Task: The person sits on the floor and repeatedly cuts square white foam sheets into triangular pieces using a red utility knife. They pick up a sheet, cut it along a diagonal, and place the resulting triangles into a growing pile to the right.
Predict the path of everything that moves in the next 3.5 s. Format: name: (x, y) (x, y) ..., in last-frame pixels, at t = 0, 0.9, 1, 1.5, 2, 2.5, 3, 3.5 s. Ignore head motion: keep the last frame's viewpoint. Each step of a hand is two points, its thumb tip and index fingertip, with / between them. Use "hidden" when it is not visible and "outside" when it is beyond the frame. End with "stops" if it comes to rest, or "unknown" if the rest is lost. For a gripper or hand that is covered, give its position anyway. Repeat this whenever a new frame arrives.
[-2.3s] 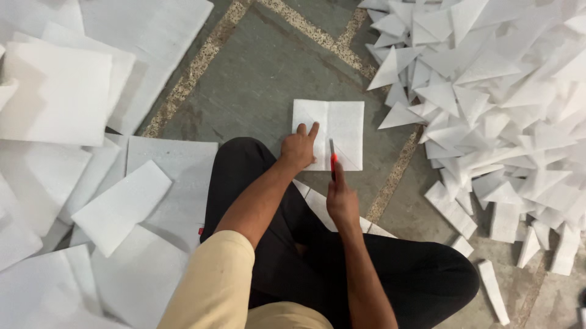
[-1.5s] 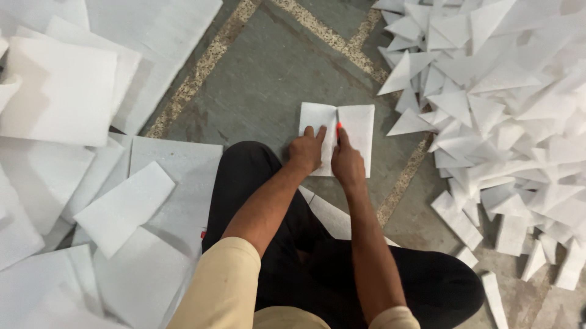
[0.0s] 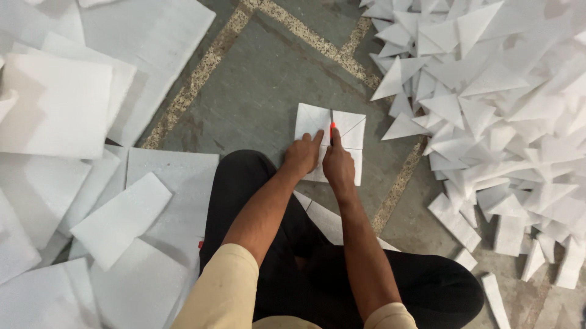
red utility knife: (333, 129) (381, 171) (378, 174) (375, 178) (362, 185) (355, 205) (360, 194) (414, 190)
square white foam sheet: (330, 144) (345, 163) (337, 167) (351, 168) (336, 184) (325, 161) (343, 195) (322, 154)
left hand: (314, 156)/(320, 130) (321, 160)/(315, 132) (320, 153)/(305, 127) (351, 176)/(351, 159) (340, 157)/(341, 147) (320, 143)/(317, 137) (338, 209)/(343, 186) (327, 150)/(311, 130)
right hand: (329, 147)/(337, 128) (369, 185)/(373, 180) (365, 182)/(367, 180) (365, 187)/(363, 172) (342, 194)/(343, 188) (337, 209)/(347, 201) (343, 213)/(356, 187) (385, 197)/(395, 194)

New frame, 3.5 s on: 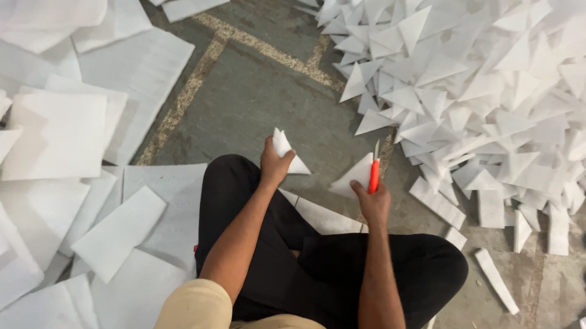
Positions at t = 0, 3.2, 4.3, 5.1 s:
red utility knife: (375, 172) hidden (339, 186) (343, 176)
square white foam sheet: hidden (105, 116) (107, 103) (270, 74)
stack of white foam sheets: hidden (104, 172) (131, 148) (104, 150)
left hand: (293, 151)/(278, 137) (98, 166)/(84, 130) (118, 130)/(107, 110) (215, 91)/(209, 83)
right hand: (350, 182)/(361, 180) (282, 172)/(285, 173) (327, 190)/(328, 192) (330, 189)/(335, 181)

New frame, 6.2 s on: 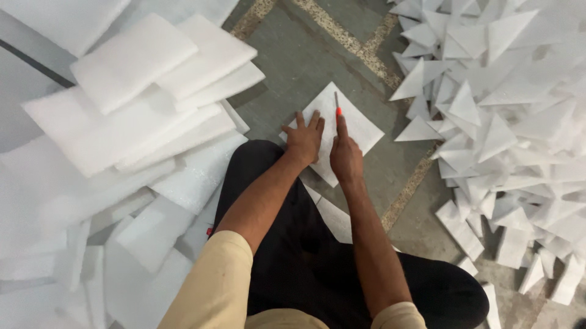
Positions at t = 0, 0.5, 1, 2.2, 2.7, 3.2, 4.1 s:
red utility knife: (339, 113) (337, 99) (336, 182) (344, 100) (333, 207) (342, 147) (333, 207)
right hand: (336, 138)/(343, 114) (336, 120)/(340, 98) (338, 203)/(339, 181) (343, 118)/(348, 97) (335, 228)/(339, 204) (338, 168)/(348, 146) (335, 229)/(339, 204)

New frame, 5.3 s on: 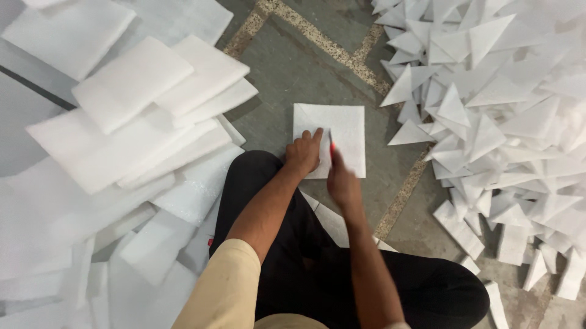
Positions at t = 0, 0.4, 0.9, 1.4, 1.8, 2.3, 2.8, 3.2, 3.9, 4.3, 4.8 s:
red utility knife: (332, 148) (351, 200) (382, 177) (382, 172) (369, 182) (375, 186) (376, 199) (399, 196) (459, 227) (448, 221) (433, 207)
square white foam sheet: (329, 141) (333, 141) (345, 163) (349, 168) (353, 165) (351, 178) (351, 203) (336, 165) (360, 234) hidden hidden
left hand: (317, 159)/(320, 128) (321, 150)/(320, 129) (325, 146)/(314, 123) (337, 147)/(334, 139) (357, 172)/(349, 155) (349, 166)/(348, 154) (343, 215)/(348, 191) (342, 180)/(333, 152) (407, 243)/(421, 205) (506, 154)/(565, 109) (164, 120)/(153, 75)
right hand: (333, 167)/(335, 147) (350, 223)/(356, 211) (368, 183)/(366, 186) (367, 181)/(369, 174) (360, 184)/(355, 177) (353, 194)/(353, 187) (351, 214)/(372, 190) (369, 204)/(382, 203) (450, 229)/(440, 220) (440, 219)/(429, 212) (417, 206)/(412, 200)

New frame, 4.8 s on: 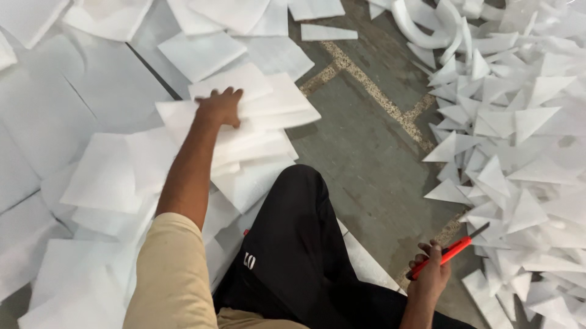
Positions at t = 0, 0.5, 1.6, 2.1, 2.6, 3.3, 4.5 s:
red utility knife: (453, 250) (437, 241) (378, 210) (371, 146) (368, 150) (361, 218) (351, 227)
square white foam sheet: (229, 87) (212, 52) (361, 165) stops
left hand: (236, 124)/(239, 92) (219, 70)/(220, 52) (338, 179)/(355, 148) (347, 171)/(353, 154) (346, 173)/(353, 154) (347, 180)/(351, 163) (345, 191)/(355, 154)
right hand: (437, 246)/(433, 241) (422, 242)/(422, 236) (370, 227)/(387, 210) (365, 166)/(374, 147) (365, 166)/(371, 149) (356, 238)/(366, 219) (350, 244)/(355, 225)

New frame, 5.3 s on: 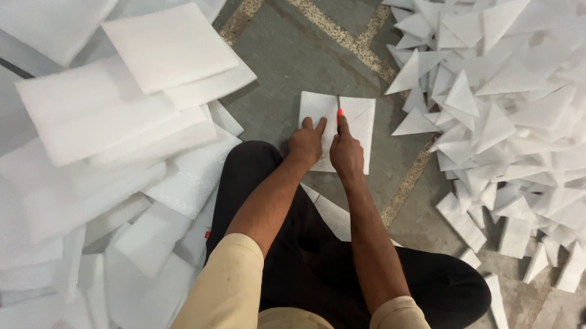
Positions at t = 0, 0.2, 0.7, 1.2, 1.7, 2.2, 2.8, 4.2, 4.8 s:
red utility knife: (340, 115) (339, 119) (333, 206) (339, 127) (337, 105) (335, 202) (390, 163) (367, 189) (387, 203)
square white foam sheet: (336, 133) (336, 131) (333, 122) (332, 126) (332, 126) (333, 127) (349, 154) (352, 192) (360, 222)
left hand: (320, 152)/(323, 117) (322, 153)/(323, 117) (316, 137)/(315, 122) (319, 137)/(324, 112) (317, 138)/(323, 115) (316, 143)/(324, 116) (334, 144)/(320, 118) (344, 211)/(354, 181) (358, 220)/(365, 180)
right hand: (337, 137)/(344, 114) (338, 140)/(341, 119) (335, 229)/(339, 203) (337, 148)/(344, 126) (335, 125)/(341, 105) (337, 223)/(346, 202) (376, 170)/(374, 170) (349, 209)/(362, 181) (378, 216)/(391, 205)

